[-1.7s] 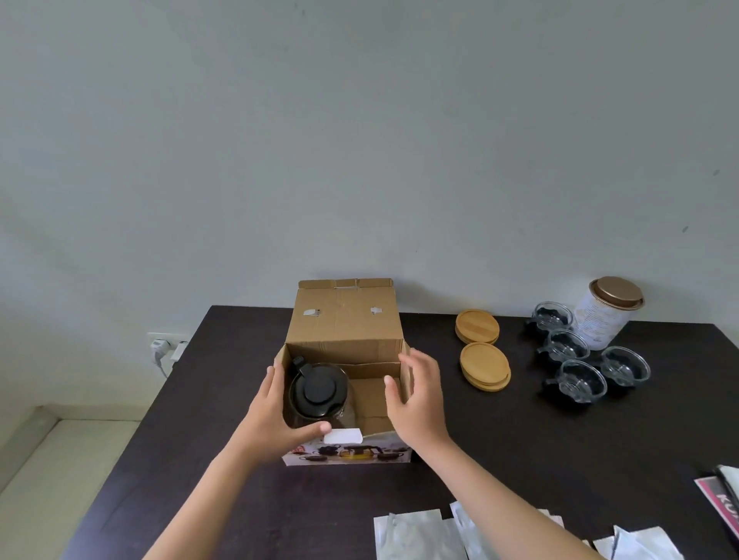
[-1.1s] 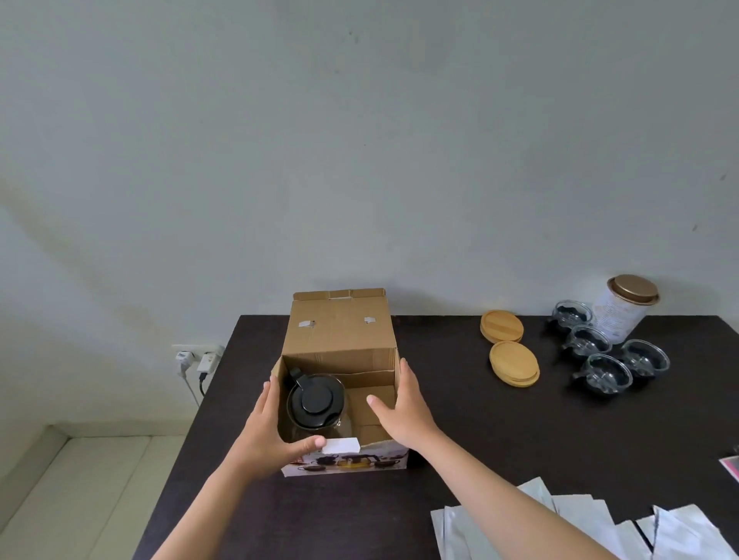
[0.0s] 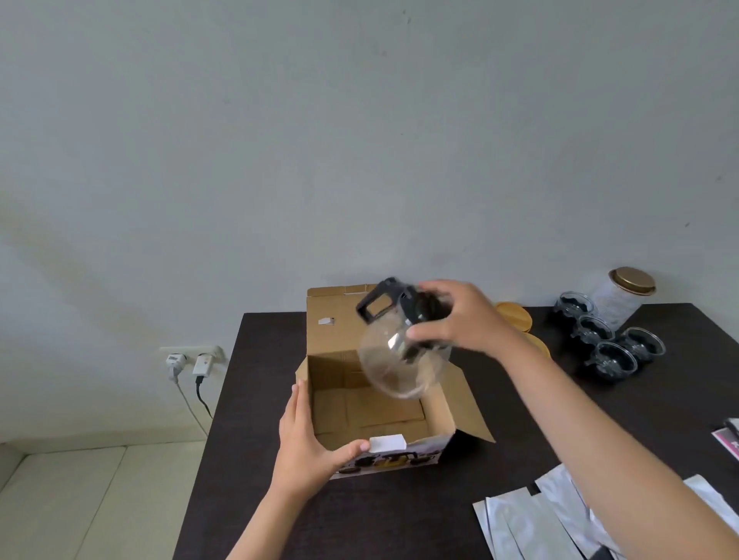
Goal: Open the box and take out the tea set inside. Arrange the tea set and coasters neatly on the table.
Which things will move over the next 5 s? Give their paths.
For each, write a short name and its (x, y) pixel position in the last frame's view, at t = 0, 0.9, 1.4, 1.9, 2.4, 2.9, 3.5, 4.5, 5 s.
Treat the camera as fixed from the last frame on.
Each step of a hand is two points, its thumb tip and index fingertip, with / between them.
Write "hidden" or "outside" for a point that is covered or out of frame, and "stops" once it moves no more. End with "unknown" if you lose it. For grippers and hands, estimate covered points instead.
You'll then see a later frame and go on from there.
glass teapot with black lid: (404, 344) (462, 330) stops
left hand: (372, 442)/(307, 370) (372, 437)/(307, 370) (369, 431)/(282, 393) (358, 437)/(290, 405) (363, 437)/(327, 391) (371, 452)/(333, 393) (370, 456)/(357, 415) (337, 426)/(300, 384) (337, 443)/(317, 402)
right hand: (405, 337)/(414, 290) (448, 314)/(474, 298) (463, 376)/(495, 373) (470, 409)/(470, 412) (404, 432)/(417, 393) (407, 406)/(415, 389) (382, 334)/(404, 318) (402, 434)/(426, 355) (408, 437)/(430, 379)

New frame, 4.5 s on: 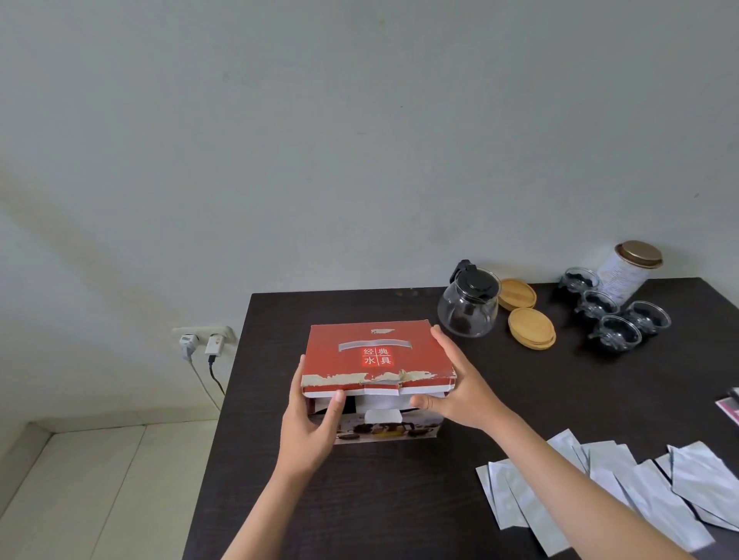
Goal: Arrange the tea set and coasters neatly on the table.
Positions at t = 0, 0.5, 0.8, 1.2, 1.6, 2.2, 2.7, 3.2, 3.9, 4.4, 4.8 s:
red cardboard tea set box: (376, 379) (377, 379) (377, 379) (377, 379) (377, 377) (375, 292) stops
round wooden coaster: (531, 326) (531, 326) (531, 326) (531, 326) (531, 326) (531, 326) (531, 326) (531, 326) (528, 321) (514, 322) (546, 315)
left hand: (343, 391)/(307, 353) (344, 407)/(324, 370) (339, 410)/(321, 372) (339, 409)/(319, 371) (338, 405)/(306, 375) (345, 299)/(322, 287) (343, 298)/(323, 295) (423, 360)/(379, 343) (492, 386)/(451, 363) stops
right hand: (406, 399)/(429, 325) (412, 402)/(433, 348) (412, 408)/(436, 355) (393, 417)/(409, 373) (389, 411)/(443, 360) (383, 305)/(419, 274) (382, 305)/(429, 274) (475, 352)/(492, 327) (515, 342)/(544, 306) (503, 340)/(523, 308) (541, 337)/(550, 299)

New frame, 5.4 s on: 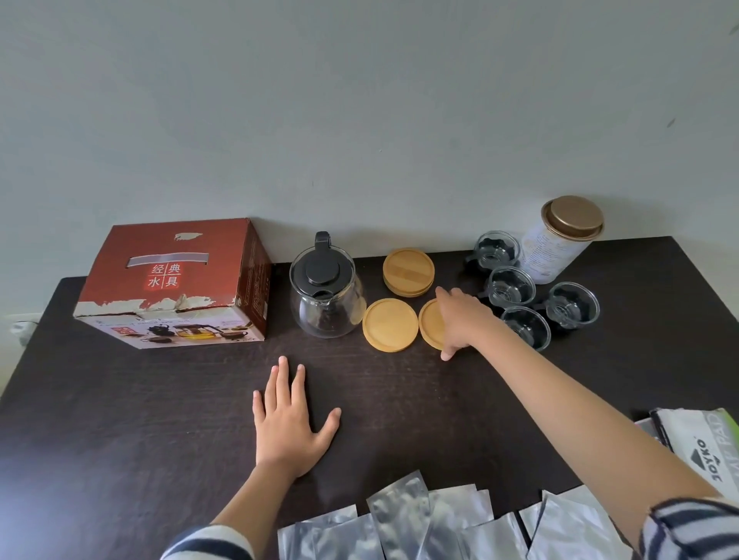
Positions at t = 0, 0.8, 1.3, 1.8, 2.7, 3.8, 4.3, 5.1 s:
round wooden coaster with dark stripe: (409, 269) (390, 269) (436, 265) (430, 270) (431, 273) (443, 272) stops
glass cup with black handle: (497, 251) (497, 251) (497, 251) (497, 251) (497, 251) (491, 250) (475, 239) (387, 263)
left hand: (336, 408)/(300, 369) (336, 409)/(300, 370) (336, 408)/(300, 369) (337, 408)/(300, 369) (336, 407)/(300, 368) (408, 377)/(353, 349) stops
right hand: (441, 356)/(439, 288) (373, 293)/(407, 254) (436, 290)/(446, 245) (424, 296)/(442, 249) (432, 294)/(451, 249) (474, 256)/(502, 233) (458, 251)/(488, 221) (380, 280)/(397, 236)

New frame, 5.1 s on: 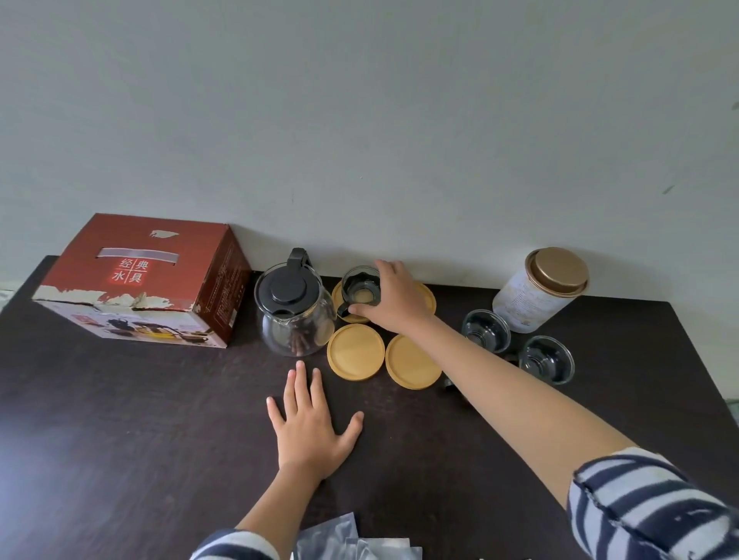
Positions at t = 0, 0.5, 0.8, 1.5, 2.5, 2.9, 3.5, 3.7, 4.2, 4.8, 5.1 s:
glass cup with black handle: (485, 331) (478, 329) (466, 326) (411, 294) (419, 296) stops
glass cup with black handle: (482, 383) (482, 383) (482, 383) (482, 383) (468, 369) (368, 343) (357, 347) stops
right hand: (349, 305)/(376, 263) (455, 337)/(487, 315) (444, 330)/(472, 300) (395, 308)/(414, 270) (458, 391)/(462, 340) (358, 362)/(366, 312) (360, 296)/(376, 265) (357, 309)/(369, 271) (358, 311)/(363, 268) (351, 314)/(360, 262) (351, 316)/(361, 261)

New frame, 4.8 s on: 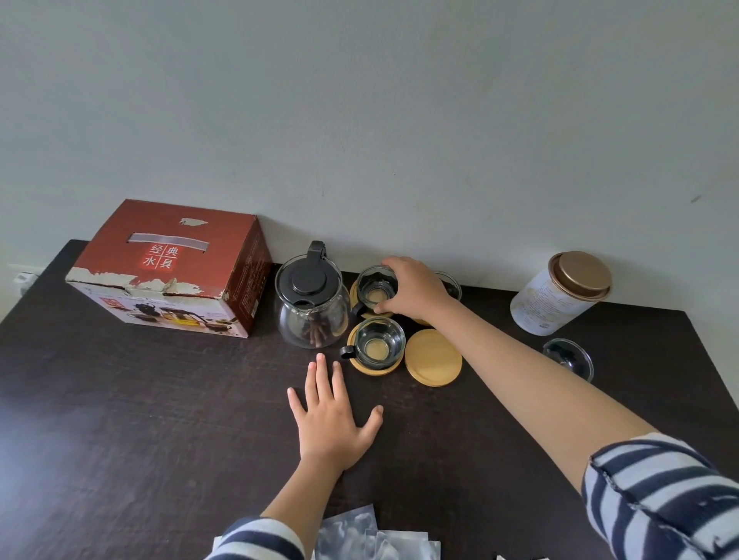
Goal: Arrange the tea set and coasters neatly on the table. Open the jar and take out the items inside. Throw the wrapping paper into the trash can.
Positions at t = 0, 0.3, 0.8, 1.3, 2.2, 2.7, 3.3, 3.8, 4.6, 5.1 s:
glass cup with black handle: (568, 360) (568, 360) (568, 360) (562, 361) (437, 351) stops
round gold jar lid: (581, 274) (581, 274) (581, 274) (581, 274) (581, 274) (581, 274) (582, 273) (604, 267) (541, 376) (545, 379)
left hand: (380, 403)/(335, 361) (379, 404)/(335, 361) (379, 404)/(335, 361) (380, 404)/(335, 363) (379, 405)/(335, 366) (378, 406)/(329, 370) (568, 323)/(528, 263) (567, 314)/(538, 271) (562, 315)/(535, 270) (527, 424)/(490, 375)
right hand: (373, 309)/(383, 258) (374, 311)/(384, 258) (498, 342)/(517, 312) (536, 364)/(582, 335) (421, 366)/(447, 320) (470, 376)/(501, 331) (574, 276)/(596, 260) (593, 263)/(623, 249) (522, 381)/(565, 360) (530, 466)/(571, 443)

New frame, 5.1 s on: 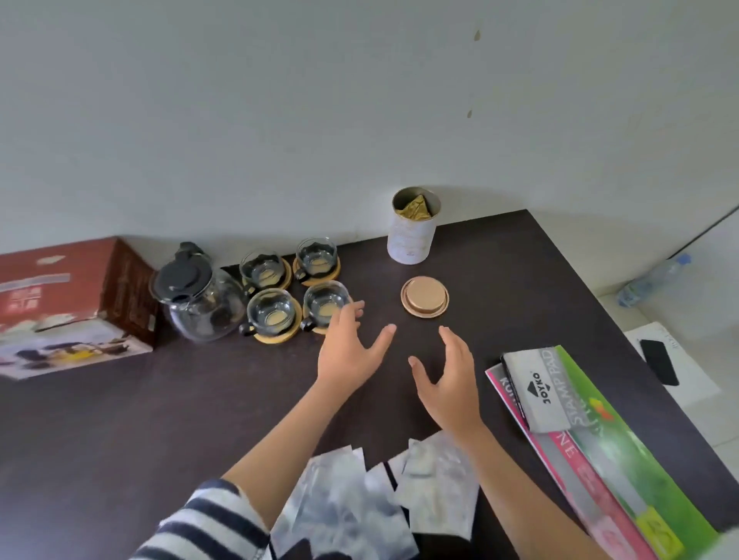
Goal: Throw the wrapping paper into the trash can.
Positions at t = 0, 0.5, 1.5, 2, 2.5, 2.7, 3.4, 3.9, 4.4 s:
bunch of silver wrappers: (375, 496) (375, 496) (328, 498) (325, 470) (327, 470) (317, 461) (346, 478) outside outside
left hand: (393, 326)/(362, 301) (181, 548)/(141, 530) (349, 538)/(288, 483) (343, 515)/(270, 443) (337, 495)/(281, 414) (314, 477)/(292, 439) (332, 516)/(336, 485) outside outside
right hand: (413, 360)/(440, 331) (437, 476)/(476, 458) (327, 487)/(341, 444) (314, 475)/(310, 408) (327, 466)/(335, 444) (320, 464)/(330, 438) (359, 483)/(378, 470) outside outside

